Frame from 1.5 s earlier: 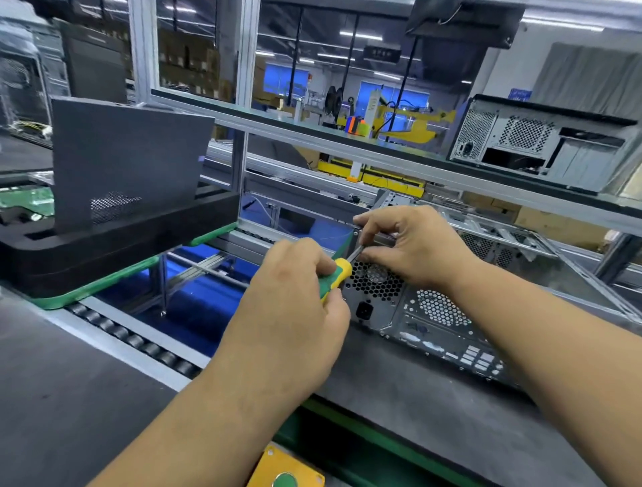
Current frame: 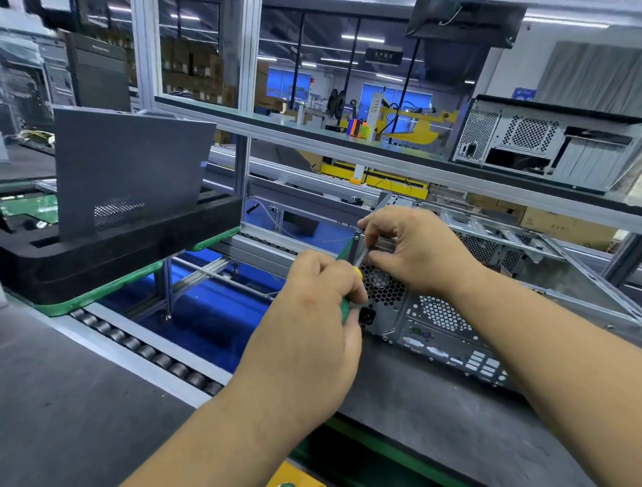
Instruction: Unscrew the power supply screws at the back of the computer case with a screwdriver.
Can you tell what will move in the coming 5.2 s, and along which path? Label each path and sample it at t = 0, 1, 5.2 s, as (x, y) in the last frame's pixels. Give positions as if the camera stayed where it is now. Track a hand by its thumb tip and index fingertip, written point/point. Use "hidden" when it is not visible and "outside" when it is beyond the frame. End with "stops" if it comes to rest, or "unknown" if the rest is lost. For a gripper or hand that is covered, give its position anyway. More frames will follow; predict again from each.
green and yellow screwdriver: (354, 279) (353, 296) (344, 291)
left hand: (355, 306)/(367, 303) (355, 285)/(391, 300) (332, 260)/(384, 282)

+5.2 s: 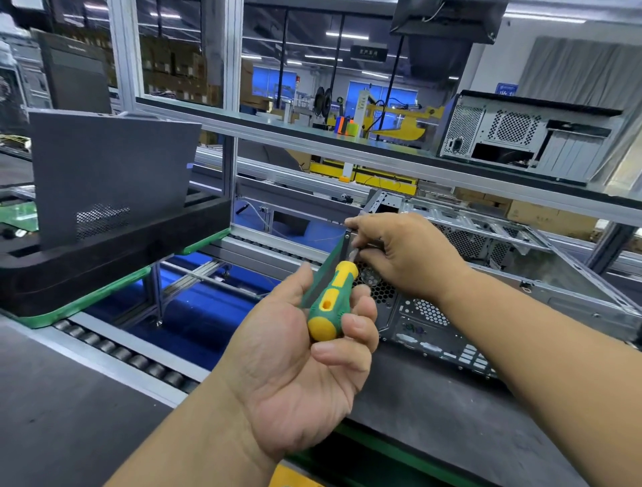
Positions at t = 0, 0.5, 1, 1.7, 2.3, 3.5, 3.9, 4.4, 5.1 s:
green and yellow screwdriver: (336, 291) (338, 291) (339, 292) (336, 289) (339, 296) (340, 300) (334, 294) (364, 312) (376, 301)
right hand: (364, 252)/(358, 250) (361, 255)/(354, 240) (363, 254)/(356, 250) (366, 252)/(361, 247) (361, 257)/(352, 242) (361, 247)/(362, 247) (358, 244)/(358, 246) (415, 276)/(413, 277) (400, 260)/(381, 259)

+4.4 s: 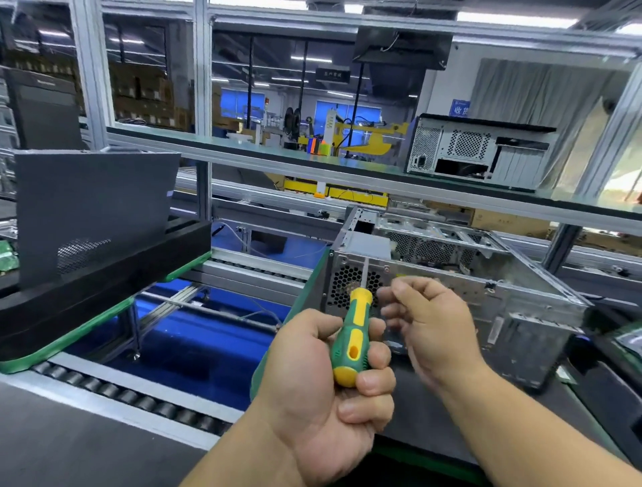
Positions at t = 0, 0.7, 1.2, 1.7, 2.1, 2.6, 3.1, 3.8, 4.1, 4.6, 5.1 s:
green and yellow screwdriver: (355, 323) (364, 312) (380, 322) (383, 324) (389, 322) (377, 318) (384, 320) (386, 328) (403, 331) (394, 329) (391, 332)
left hand: (351, 326)/(383, 326) (385, 321)/(370, 306) (399, 348)/(392, 308) (403, 347)/(398, 307) (400, 361)/(415, 321) (412, 335)/(391, 284) (419, 338)/(393, 285) (431, 356)/(403, 287) (435, 369)/(433, 320) (422, 373)/(420, 314) (418, 374)/(420, 317)
right hand: (395, 286)/(394, 288) (380, 273)/(364, 274) (385, 281)/(370, 281) (386, 282)/(374, 285) (385, 283)/(375, 287) (384, 276)/(375, 286) (381, 269)/(376, 288) (379, 266)/(366, 288) (387, 271)/(378, 293) (385, 279)/(376, 292) (380, 274)/(375, 295)

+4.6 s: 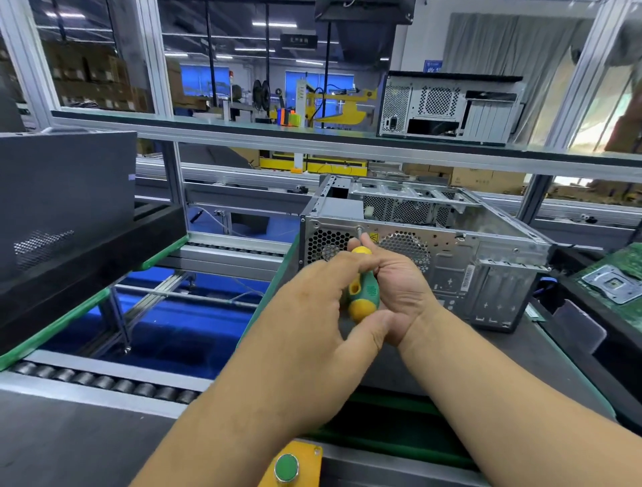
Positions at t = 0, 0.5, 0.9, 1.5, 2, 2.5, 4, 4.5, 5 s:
green and yellow screwdriver: (362, 279) (359, 282) (366, 275) (367, 280) (356, 280) (372, 291) (355, 282) (358, 277) (358, 270)
left hand: (391, 317)/(387, 262) (387, 319)/(386, 265) (383, 276)/(400, 252) (390, 299)/(398, 278) (369, 289)/(369, 271) (375, 282)/(398, 304) (355, 257)/(389, 293) (345, 267)/(379, 262) (342, 271)/(380, 287)
right hand: (357, 238)/(349, 251) (351, 233)/(348, 253) (351, 231)/(349, 258) (352, 226)/(349, 255) (351, 226)/(355, 255) (354, 226)/(353, 249) (350, 229)/(353, 256) (359, 239)/(342, 246) (353, 233)/(353, 253)

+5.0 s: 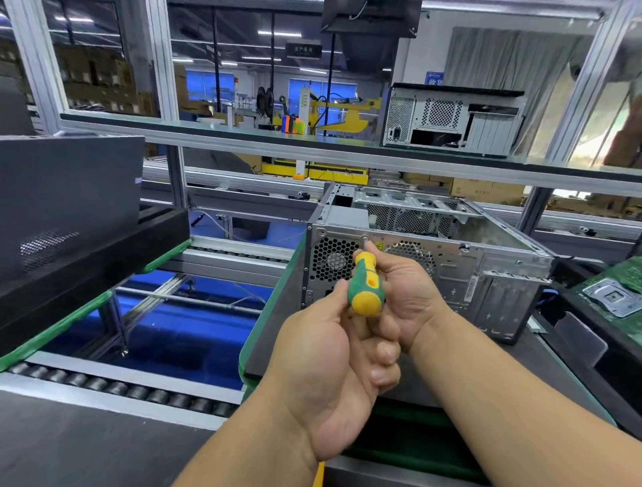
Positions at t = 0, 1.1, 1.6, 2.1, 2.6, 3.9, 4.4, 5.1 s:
green and yellow screwdriver: (366, 279) (362, 295) (361, 291) (357, 290) (359, 298) (340, 290) (340, 293) (302, 351)
left hand: (350, 280)/(388, 296) (371, 277)/(386, 301) (347, 264)/(398, 296) (348, 273)/(394, 294) (359, 280)/(386, 299) (330, 283)/(368, 290) (329, 294)/(362, 305) (305, 371)/(305, 371)
right hand: (360, 241)/(360, 262) (357, 240)/(364, 272) (355, 244)/(373, 274) (360, 246)/(350, 262) (361, 245)/(344, 261) (358, 241)/(352, 246) (373, 276)/(374, 282) (319, 318)/(296, 321)

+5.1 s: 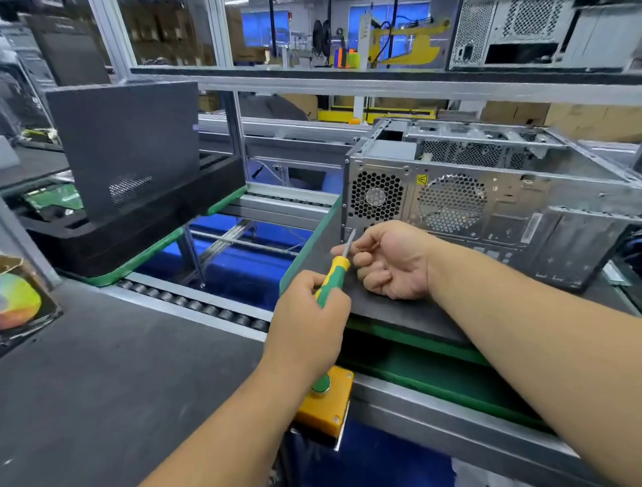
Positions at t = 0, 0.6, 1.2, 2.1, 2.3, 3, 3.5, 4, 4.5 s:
green and yellow screwdriver: (333, 278) (327, 278) (322, 268) (325, 276) (325, 279) (326, 276) (323, 273) (326, 269) (321, 275)
left hand: (334, 296)/(336, 297) (340, 287)/(330, 275) (319, 272)/(323, 288) (317, 270)/(343, 284) (316, 270)/(346, 286) (309, 267)/(349, 290) (321, 265)/(333, 273) (339, 273)/(325, 273) (304, 266)/(340, 284)
right hand: (355, 253)/(333, 255) (342, 248)/(328, 252) (344, 245)/(329, 249) (339, 242)/(337, 249) (334, 242)/(341, 249) (333, 243)/(340, 250) (332, 241)/(339, 249) (329, 240)/(343, 248) (337, 245)/(337, 249)

